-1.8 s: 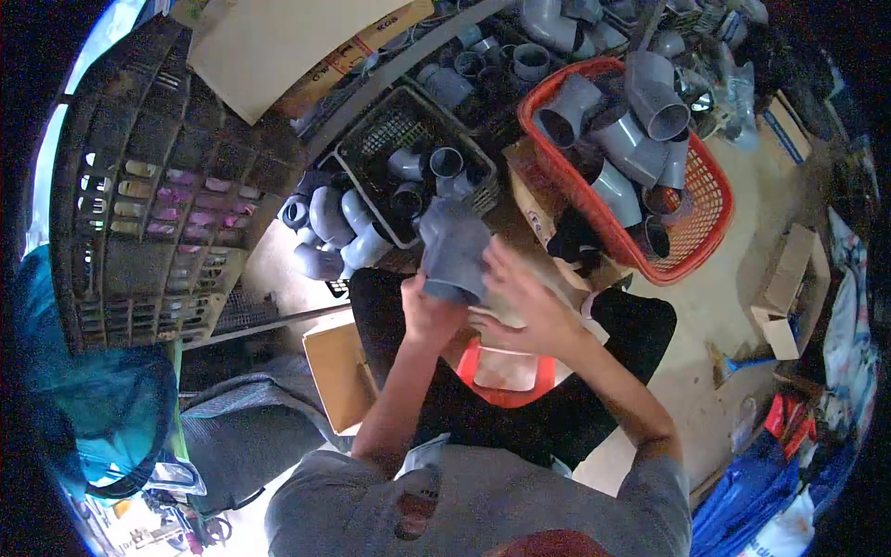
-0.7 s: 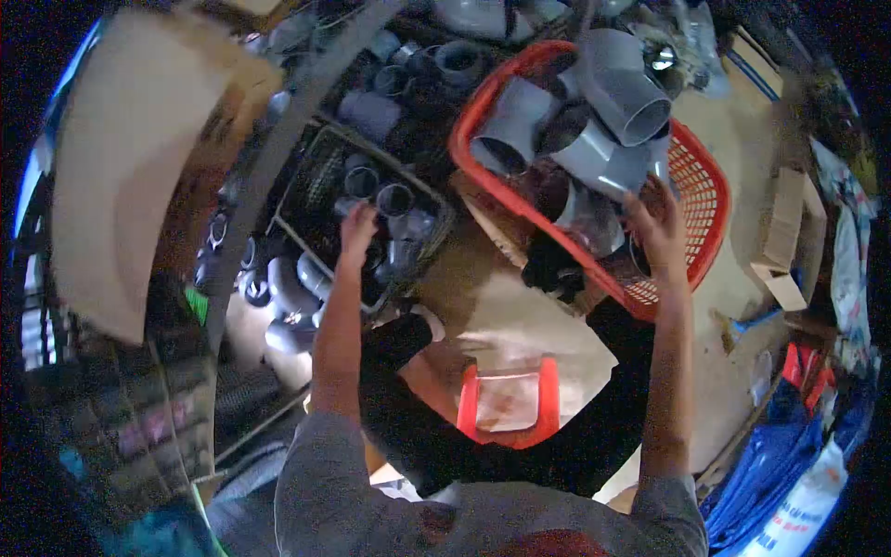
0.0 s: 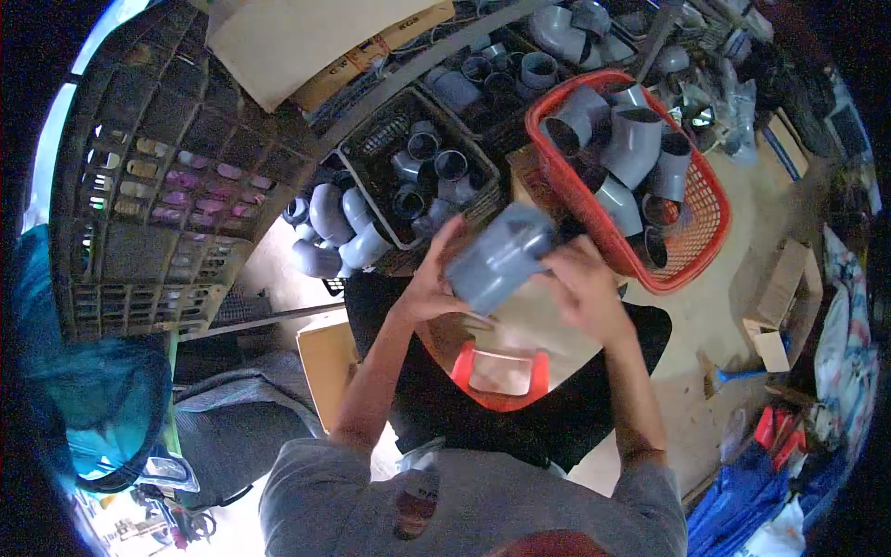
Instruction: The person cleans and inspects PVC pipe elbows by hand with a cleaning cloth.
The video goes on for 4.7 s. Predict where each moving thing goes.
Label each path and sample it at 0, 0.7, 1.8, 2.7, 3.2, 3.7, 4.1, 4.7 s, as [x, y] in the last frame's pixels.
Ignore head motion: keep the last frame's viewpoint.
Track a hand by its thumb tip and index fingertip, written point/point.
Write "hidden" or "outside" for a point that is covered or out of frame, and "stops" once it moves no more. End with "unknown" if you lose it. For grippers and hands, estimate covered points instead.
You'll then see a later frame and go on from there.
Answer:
gray PVC elbow: [501, 258] [381, 164] [396, 172] hidden hidden hidden hidden hidden
gray PVC elbow: [632, 143] [632, 143] [641, 134] [372, 144] [404, 142] [395, 145] stops
left hand: [475, 293]/[451, 220] [380, 173]/[370, 165] [499, 257]/[504, 241] [385, 149]/[361, 143] [409, 156]/[398, 129] [430, 181]/[427, 171] [494, 170]/[495, 160] [591, 145]/[570, 97]
right hand: [548, 273]/[547, 261] [575, 268]/[579, 240] [620, 150]/[663, 135] [543, 290]/[545, 263] [530, 290]/[534, 270] [538, 281]/[543, 260] [537, 289]/[543, 266] [558, 283]/[562, 263]

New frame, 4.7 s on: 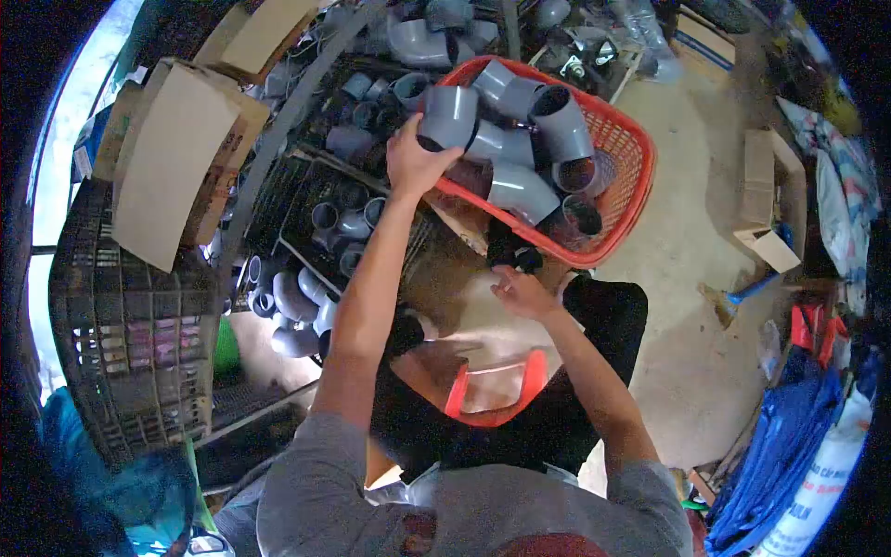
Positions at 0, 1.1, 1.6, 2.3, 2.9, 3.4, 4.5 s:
gray PVC elbow: [447, 120] [332, 233] [332, 233] [332, 233] [332, 233] [332, 233] hidden
gray PVC elbow: [518, 191] [518, 191] [525, 174] [349, 267] [366, 256] [357, 268] [357, 268]
gray PVC elbow: [574, 219] [574, 219] [574, 219] [574, 219] [566, 214] [569, 214] [349, 216]
gray PVC elbow: [561, 124] [561, 124] [561, 124] [561, 124] [561, 124] [561, 124] [580, 136]
left hand: [458, 150]/[421, 115] [368, 261]/[362, 256] [389, 302]/[391, 291] [357, 273]/[329, 264] [364, 272]/[352, 254] [387, 302]/[381, 288] [343, 202]/[326, 212]
right hand: [495, 290]/[495, 269] [474, 271]/[469, 263] [539, 192]/[543, 159] [555, 196]/[568, 159] [568, 234]/[558, 195] [570, 222]/[564, 199] [577, 200]/[573, 163]

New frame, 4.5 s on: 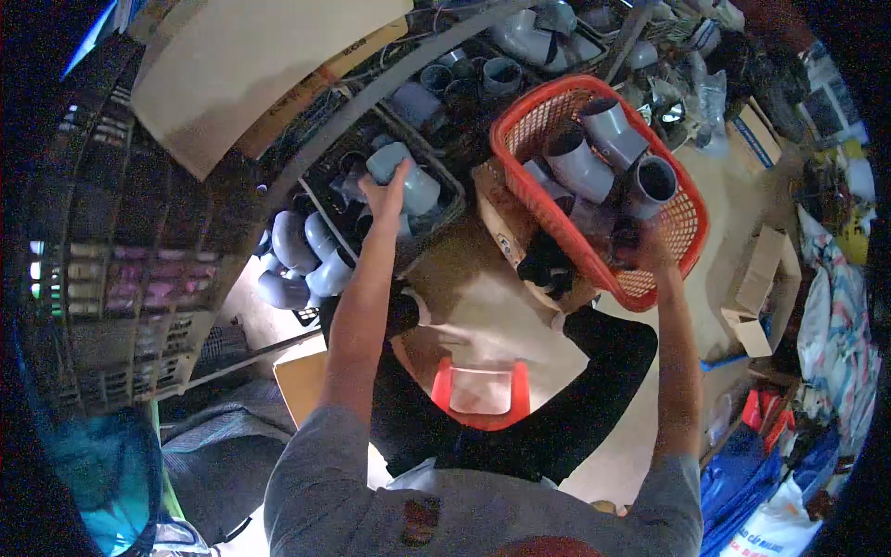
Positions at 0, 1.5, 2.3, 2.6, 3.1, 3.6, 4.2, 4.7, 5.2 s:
gray PVC elbow: [404, 178] [424, 190] stops
gray PVC elbow: [649, 188] [347, 202] [355, 213] stops
gray PVC elbow: hidden [625, 213] [650, 212] [463, 301] [385, 155] [393, 157] stops
gray PVC elbow: [578, 164] [578, 164] [578, 164] [578, 164] [578, 164] [587, 173] [403, 217] [364, 138] [370, 128]
gray PVC elbow: [613, 132] [613, 132] [613, 132] [613, 132] [613, 132] [613, 132] [613, 132] [622, 165] [618, 170]
left hand: [406, 161]/[375, 165] [349, 203]/[336, 215] [416, 255]/[409, 232] [434, 280]/[479, 268] [383, 146]/[364, 154] [408, 208]/[409, 198] [401, 221]/[379, 208] [356, 127]/[336, 116] [395, 215]/[398, 205]
right hand: [625, 243]/[634, 209] [636, 214]/[645, 192] [664, 235]/[676, 232] [542, 280]/[566, 214] [630, 213]/[635, 199] [610, 184]/[612, 191] [562, 248]/[564, 224] [629, 193]/[633, 196] [635, 205]/[635, 202]

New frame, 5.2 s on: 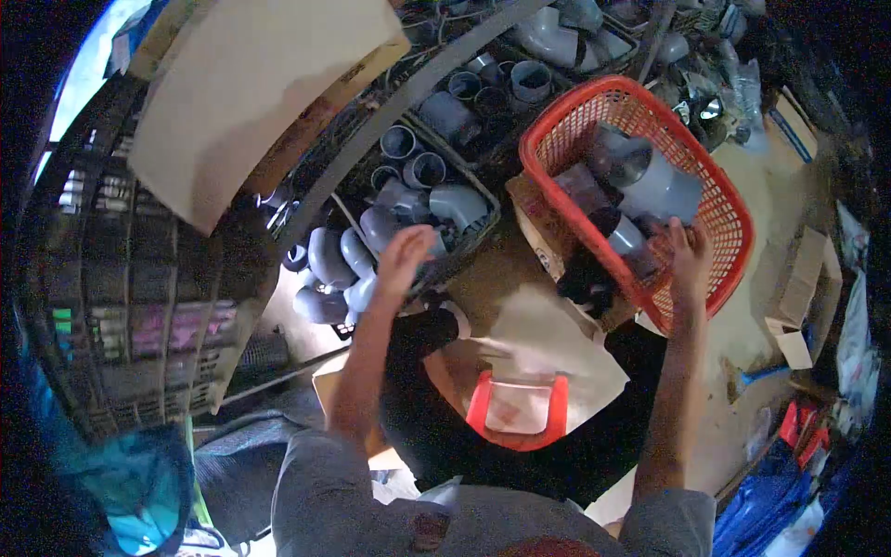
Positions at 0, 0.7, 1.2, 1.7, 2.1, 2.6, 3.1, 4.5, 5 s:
gray PVC elbow: [657, 184] [345, 199] [357, 200] stops
gray PVC elbow: [640, 205] [640, 205] [642, 194] [630, 173] [447, 241] [370, 170] [358, 181] stops
gray PVC elbow: [626, 241] [626, 241] [626, 241] [626, 241] [626, 241] [626, 241] [671, 221] [403, 205] [403, 205]
gray PVC elbow: [578, 191] [578, 191] [578, 191] [578, 191] [578, 191] [578, 191] [578, 191] [610, 178] [494, 271]
left hand: [424, 239]/[427, 226] [334, 189]/[330, 180] [382, 218]/[373, 202] [508, 245]/[498, 213] [425, 232]/[428, 218] [370, 180]/[367, 189] [497, 302]/[493, 278] [468, 266]/[467, 249] [437, 282]/[494, 252]
right hand: [676, 222]/[676, 217] [668, 289]/[685, 258] [639, 214]/[649, 201] [652, 215]/[681, 190] [624, 223]/[626, 200] [615, 262]/[632, 211] [661, 223]/[686, 209] [640, 190]/[642, 178] [600, 191]/[594, 169]

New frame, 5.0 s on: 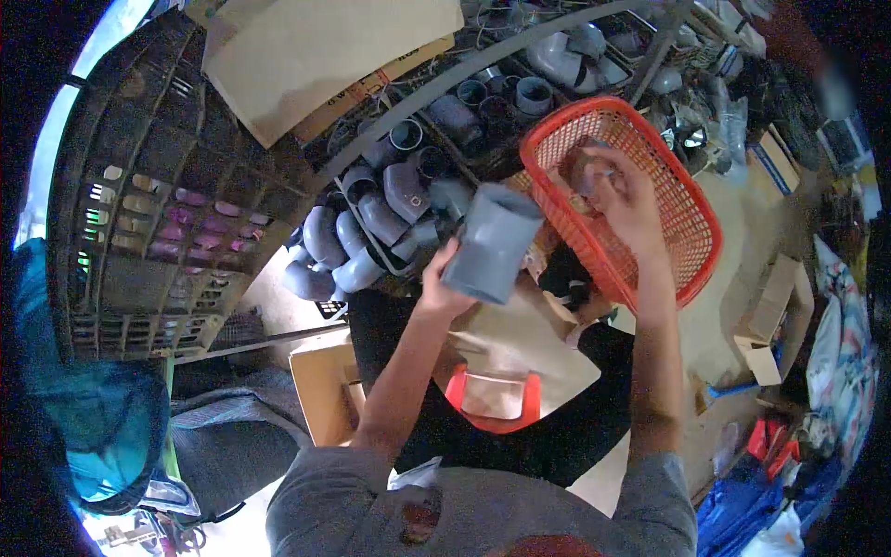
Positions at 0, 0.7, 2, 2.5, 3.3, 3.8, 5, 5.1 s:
gray PVC elbow: [491, 244] [392, 147] [380, 152] [380, 152] [380, 152] hidden hidden hidden
gray PVC elbow: [585, 167] [594, 157] [440, 159] [444, 177] [437, 173] [437, 173] hidden hidden
red plastic basket: [621, 205] [621, 205] [621, 205] [621, 205] [625, 207] [669, 236] [653, 515] [640, 530]
black cleaning cloth: [565, 276] [565, 276] [565, 276] [566, 270] [428, 353] [362, 383] outside [387, 547]
left hand: [448, 238]/[495, 223] [394, 161]/[391, 133] [452, 171]/[427, 146] [459, 207]/[442, 185] [418, 363]/[419, 343] [356, 385]/[343, 368] outside [364, 540]/[367, 543]
right hand: [590, 175]/[587, 159] [599, 158]/[606, 146] [455, 178]/[452, 187] [548, 273]/[571, 253] [667, 288]/[652, 279] [700, 341]/[690, 334] [695, 513]/[688, 507] [682, 525]/[677, 520]

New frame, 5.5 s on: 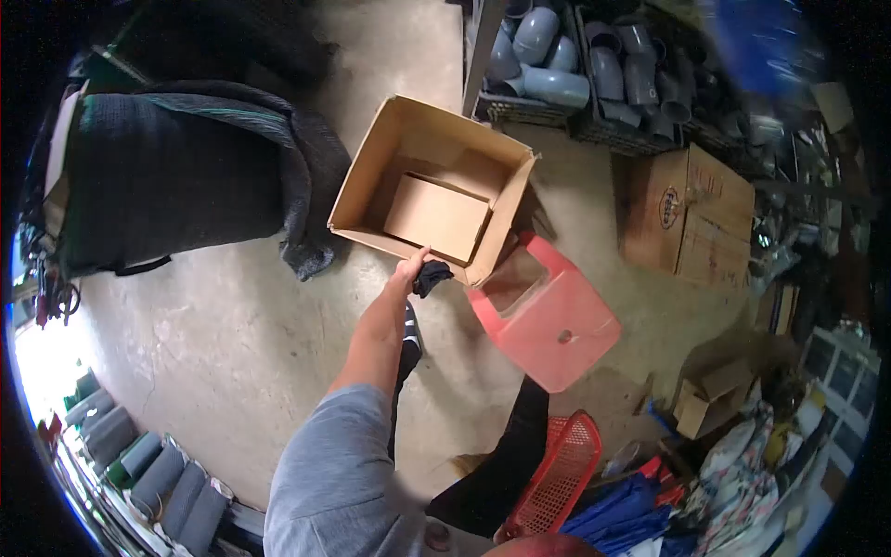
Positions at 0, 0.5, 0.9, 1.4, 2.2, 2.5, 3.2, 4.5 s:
red plastic basket: [554, 476] [463, 511] [401, 487] [329, 441] [163, 362] [126, 369] [121, 372] [148, 402]
black cleaning cloth: [432, 276] [357, 349] [251, 467] [162, 429] [107, 273] [122, 219] [116, 214] hidden
open empty cardboard box: [433, 191] [352, 258] [199, 421] [119, 388] [82, 229] [99, 190] [91, 179] [36, 271]
left hand: [429, 247]/[432, 262] [347, 331]/[356, 337] [235, 451]/[243, 451] [149, 415]/[155, 416] [103, 262]/[106, 263] [124, 210]/[122, 208] [117, 202]/[116, 203] [98, 388]/[109, 365]
right hand: [562, 486]/[557, 482] [488, 496]/[485, 489] [422, 508]/[421, 500] [329, 482]/[330, 477] [164, 425]/[174, 421] [128, 432]/[138, 436] [122, 401]/[137, 406] [166, 468]/[181, 470]

